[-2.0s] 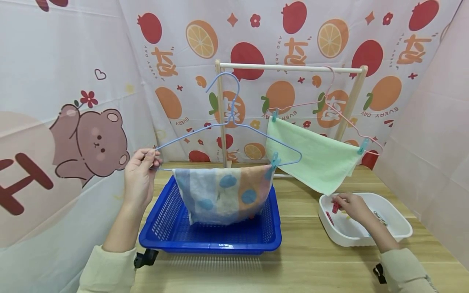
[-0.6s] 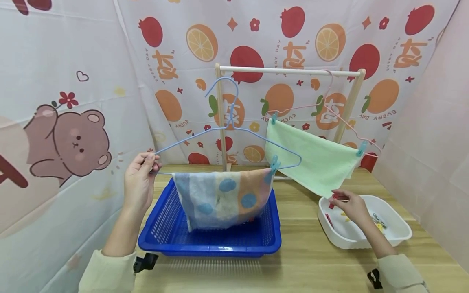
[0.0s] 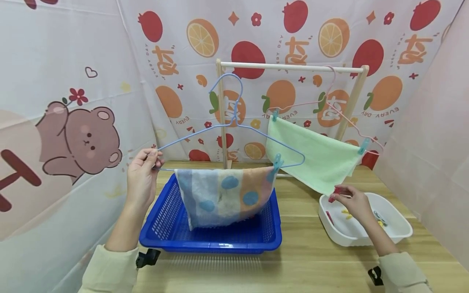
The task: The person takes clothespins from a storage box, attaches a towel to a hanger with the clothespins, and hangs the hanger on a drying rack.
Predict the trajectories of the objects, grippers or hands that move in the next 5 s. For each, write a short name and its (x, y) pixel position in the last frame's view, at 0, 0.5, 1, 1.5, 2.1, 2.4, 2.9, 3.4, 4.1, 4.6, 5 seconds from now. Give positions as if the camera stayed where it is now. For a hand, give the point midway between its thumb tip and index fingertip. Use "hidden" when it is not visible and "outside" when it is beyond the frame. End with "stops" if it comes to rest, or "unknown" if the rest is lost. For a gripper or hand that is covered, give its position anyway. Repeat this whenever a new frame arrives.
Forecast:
blue wire hanger: (234, 125) (233, 124) (232, 122) (235, 122) (236, 122) (237, 122) (238, 123) (242, 123) stops
red clothespin: (333, 196) (326, 187) (310, 179) (290, 172) (268, 170) (264, 171) (261, 170) (253, 168) (243, 166) (235, 166) (228, 165)
teal clothespin: (278, 163) (277, 159) (276, 157) (277, 156) (277, 153) (277, 153) (279, 153) (283, 153) (284, 156) stops
left hand: (143, 151) (143, 151) (143, 152) (146, 151) (148, 152) (148, 153) (149, 152) (154, 152) (156, 153) stops
right hand: (323, 191) (315, 183) (301, 174) (279, 167) (258, 168) (254, 169) (252, 167) (244, 165) (234, 163) (224, 164) (218, 163)

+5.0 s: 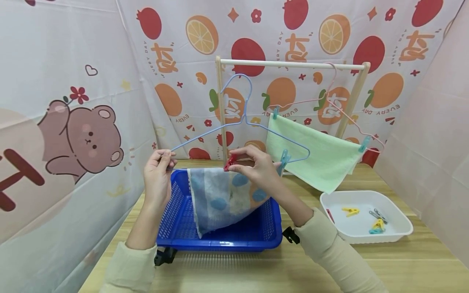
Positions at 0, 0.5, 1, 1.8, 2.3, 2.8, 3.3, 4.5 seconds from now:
red clothespin: (229, 164) (225, 162) (218, 160) (202, 164) (202, 163) (200, 164) (196, 166) (196, 170)
right hand: (218, 161) (214, 160) (207, 158) (190, 161) (191, 158) (188, 158) (183, 157) (178, 161)

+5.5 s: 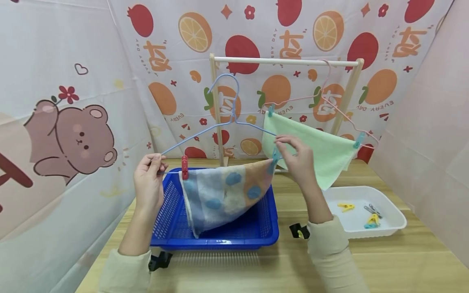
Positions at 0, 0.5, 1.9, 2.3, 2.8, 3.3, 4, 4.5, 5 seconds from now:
blue wire hanger: (232, 122) (231, 124) (230, 128) (232, 126) (235, 122) (242, 112) (274, 102) (299, 93) (310, 83)
striped towel with blue dots: (226, 195) (224, 197) (227, 199) (227, 198) (229, 196) (237, 190) (263, 185) (283, 179) (292, 170)
red clothespin: (185, 168) (182, 170) (184, 173) (185, 169) (186, 166) (191, 159) (217, 147) (237, 139) (248, 129)
teal clothespin: (276, 157) (275, 158) (278, 165) (279, 165) (282, 163) (290, 157) (323, 153) (347, 147) (359, 140)
left hand: (146, 156) (142, 158) (140, 165) (140, 167) (139, 163) (143, 155) (169, 143) (189, 132) (204, 122)
right hand: (264, 142) (287, 149) (293, 155) (294, 155) (298, 152) (309, 146) (347, 142) (374, 139) (389, 131)

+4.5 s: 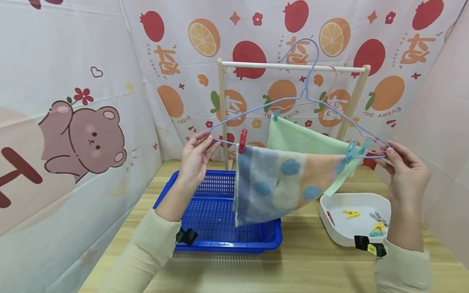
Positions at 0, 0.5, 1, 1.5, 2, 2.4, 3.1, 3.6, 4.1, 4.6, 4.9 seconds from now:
blue wire hanger: (304, 98) (315, 88) (328, 81) (341, 78) (344, 78) (348, 75) (322, 86) (307, 89) (300, 88) (300, 86) (294, 94)
striped towel with blue dots: (287, 181) (296, 173) (306, 167) (314, 164) (317, 165) (322, 163) (310, 161) (298, 161) (292, 158) (290, 154) (288, 161)
red clothespin: (243, 142) (253, 132) (264, 123) (271, 121) (274, 119) (280, 115) (272, 121) (261, 122) (253, 119) (252, 115) (250, 124)
teal clothespin: (352, 151) (363, 145) (374, 140) (384, 139) (387, 140) (390, 136) (364, 139) (346, 137) (336, 132) (335, 127) (328, 133)
left hand: (196, 134) (210, 125) (224, 115) (229, 111) (234, 108) (238, 109) (236, 116) (225, 117) (218, 115) (216, 112) (217, 121)
right hand: (379, 145) (394, 137) (409, 134) (421, 136) (424, 137) (431, 134) (400, 132) (376, 131) (364, 127) (362, 122) (354, 127)

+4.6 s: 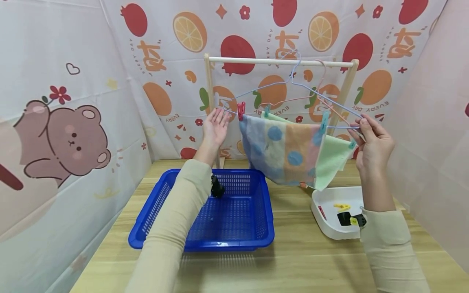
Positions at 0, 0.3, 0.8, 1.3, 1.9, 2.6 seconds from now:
blue wire hanger: (289, 81) (283, 89) (281, 95) stops
striped towel with blue dots: (281, 151) (279, 158) stops
red clothespin: (241, 112) (239, 122) (238, 124) (238, 124) (240, 124) (242, 124)
teal clothespin: (325, 123) (319, 129) (312, 139) stops
left hand: (205, 109) (206, 118) (209, 121) (211, 121) stops
right hand: (352, 116) (343, 122) (334, 136) stops

